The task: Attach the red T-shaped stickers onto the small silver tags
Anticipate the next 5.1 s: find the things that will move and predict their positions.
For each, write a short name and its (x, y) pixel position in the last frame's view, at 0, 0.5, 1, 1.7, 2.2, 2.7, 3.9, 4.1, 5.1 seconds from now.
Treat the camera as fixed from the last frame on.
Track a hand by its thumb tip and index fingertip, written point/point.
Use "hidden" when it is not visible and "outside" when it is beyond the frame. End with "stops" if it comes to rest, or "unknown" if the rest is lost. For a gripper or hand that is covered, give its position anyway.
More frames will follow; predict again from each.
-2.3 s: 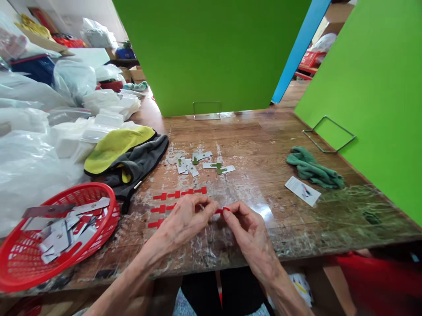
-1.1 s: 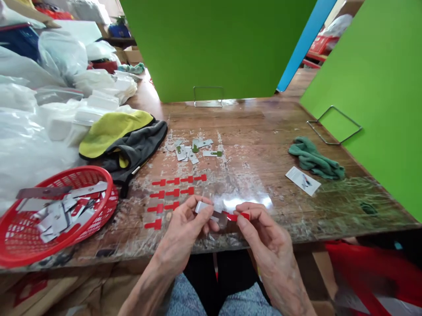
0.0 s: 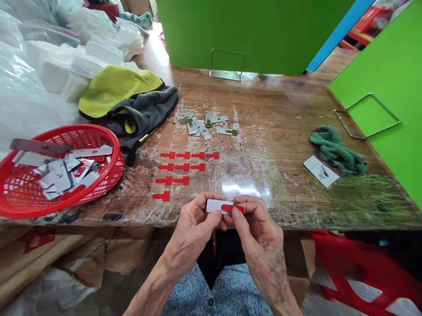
red T-shaped sticker: (232, 209) (230, 210) (232, 210) (231, 208) (228, 214) (225, 215) hidden hidden hidden
small silver tag: (220, 206) (217, 207) (216, 207) (217, 208) (215, 213) (212, 214) hidden hidden hidden
left hand: (229, 211)/(226, 203) (227, 211)/(225, 204) (228, 207)/(224, 205) (221, 211)/(224, 211) (222, 212)/(220, 210) (222, 212)/(218, 213) unknown
right hand: (235, 209)/(232, 216) (233, 210)/(230, 218) (233, 210)/(229, 218) (235, 212)/(236, 205) (238, 208)/(237, 222) (234, 209)/(233, 222) (237, 203)/(230, 201) (225, 187)/(216, 187) (206, 168)/(200, 175)

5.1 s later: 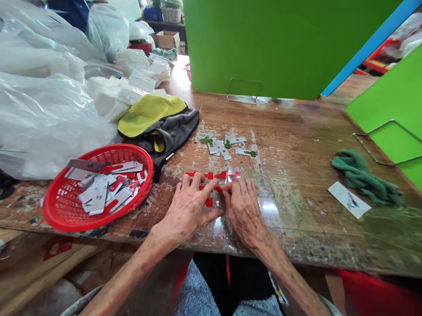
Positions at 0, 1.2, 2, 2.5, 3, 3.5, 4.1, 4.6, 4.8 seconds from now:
red T-shaped sticker: (218, 189) (254, 207) (296, 210) (286, 234) (266, 243) (264, 244) stops
small silver tag: (245, 152) (245, 152) (256, 147) (251, 223) (249, 237) (248, 237) (246, 236) (244, 236) (243, 235)
left hand: (215, 211)/(217, 183) (241, 203)/(237, 204) (249, 155)/(251, 151) (262, 225)/(250, 216) (259, 245)/(254, 232) (259, 246)/(253, 232) (256, 247)/(251, 233) (256, 245)/(251, 233) (254, 241)/(250, 234)
right hand: (227, 189)/(221, 195) (253, 206)/(250, 216) (292, 211)/(283, 219) (284, 231)/(281, 244) (268, 242)/(265, 253) (265, 241)/(264, 251) (262, 241)/(261, 253) stops

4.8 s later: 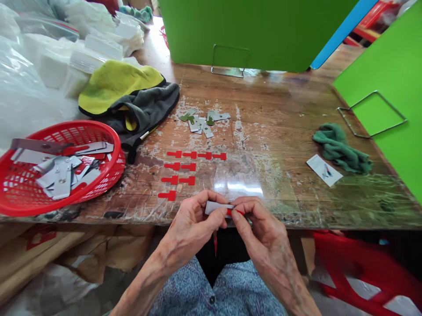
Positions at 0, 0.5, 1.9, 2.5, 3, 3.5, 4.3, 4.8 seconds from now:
red T-shaped sticker: (233, 212) (232, 210) (225, 217) (224, 211) (210, 206) hidden hidden hidden
small silver tag: (219, 207) (219, 209) (213, 216) (209, 213) (191, 207) hidden hidden hidden
left hand: (229, 211)/(227, 206) (224, 210)/(227, 210) (223, 213)/(221, 217) (220, 211)/(217, 210) (198, 200)/(195, 199) (189, 168)/(188, 166) (213, 166)/(212, 155) (224, 149)/(221, 155)
right hand: (236, 211)/(234, 221) (238, 211)/(232, 216) (233, 211)/(233, 224) (228, 210)/(232, 205) (233, 196)/(228, 206) (236, 175)/(228, 175) (227, 153)/(225, 158) (230, 152)/(224, 161)

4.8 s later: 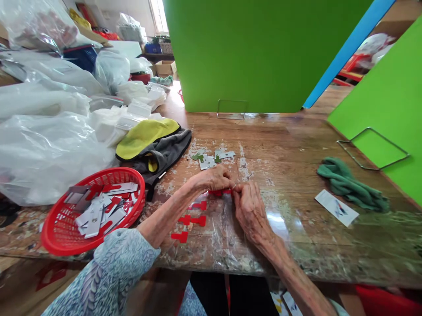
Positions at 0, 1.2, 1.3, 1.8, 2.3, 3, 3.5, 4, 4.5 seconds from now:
red T-shaped sticker: (228, 191) (234, 215) (237, 217) (253, 220) (268, 208) (250, 244) (247, 250) (244, 249) (242, 249)
small silver tag: hidden hidden hidden hidden (232, 168) (233, 244) (234, 246) (231, 246) (229, 245)
left hand: (231, 186)/(228, 192) (238, 218)/(229, 229) (236, 209)/(231, 217) (231, 158)/(229, 154) (234, 162)/(231, 172) (241, 241)/(239, 239) (244, 252)/(243, 242) (239, 253)/(240, 241) (238, 252)/(238, 242)
right hand: (237, 190)/(232, 198) (235, 216)/(235, 221) (243, 211)/(241, 223) (260, 218)/(254, 225) (273, 209)/(269, 214) (253, 243)/(251, 250) (252, 250)/(251, 257) (249, 251)/(247, 256) (247, 249)/(245, 257)

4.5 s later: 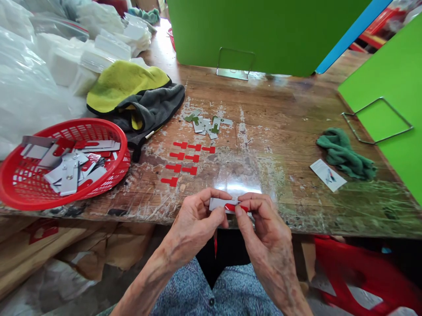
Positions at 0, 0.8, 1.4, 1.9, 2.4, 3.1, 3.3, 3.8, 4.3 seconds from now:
red T-shaped sticker: (235, 208) (233, 208) (231, 206) (229, 210) (228, 210) (220, 207) (223, 210) (213, 202) hidden
small silver tag: (222, 205) (220, 205) (218, 206) (216, 209) (215, 210) (207, 213) (208, 211) (198, 204) hidden
left hand: (231, 210)/(231, 202) (230, 210)/(229, 203) (226, 206)/(230, 206) (227, 207)/(224, 208) (225, 207)/(223, 208) (214, 211)/(217, 210) (217, 208)/(217, 208) (203, 197)/(201, 197) (182, 168)/(183, 158)
right hand: (240, 208)/(237, 214) (238, 206)/(234, 213) (238, 211)/(232, 202) (239, 207)/(246, 193) (237, 206)/(243, 192) (232, 205)/(245, 192) (228, 201)/(227, 205) (232, 195)/(225, 195) (232, 186)/(224, 186)

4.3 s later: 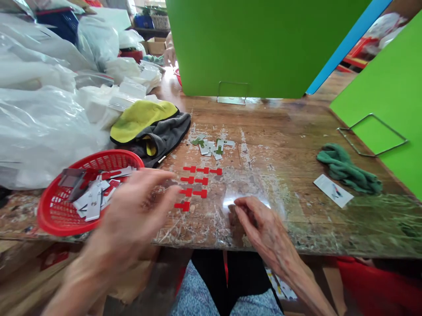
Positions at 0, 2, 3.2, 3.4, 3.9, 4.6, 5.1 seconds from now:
red T-shaped sticker: (216, 171) (238, 190) (248, 197) (248, 202) (261, 229) (253, 238) (245, 239)
small silver tag: (198, 142) (198, 142) (202, 142) (204, 141) (233, 218) (233, 234) (233, 235)
left hand: (193, 191)/(193, 181) (237, 185)/(224, 194) (205, 150)/(201, 147) (205, 150)/(203, 148) (235, 211)/(227, 215) (241, 233)/(238, 230) (242, 241)/(242, 232)
right hand: (239, 206)/(231, 205) (245, 190)/(243, 196) (252, 195)/(248, 201) (250, 200)/(246, 207) (262, 225)/(262, 235) (256, 234)/(259, 246) (249, 238)/(250, 248)

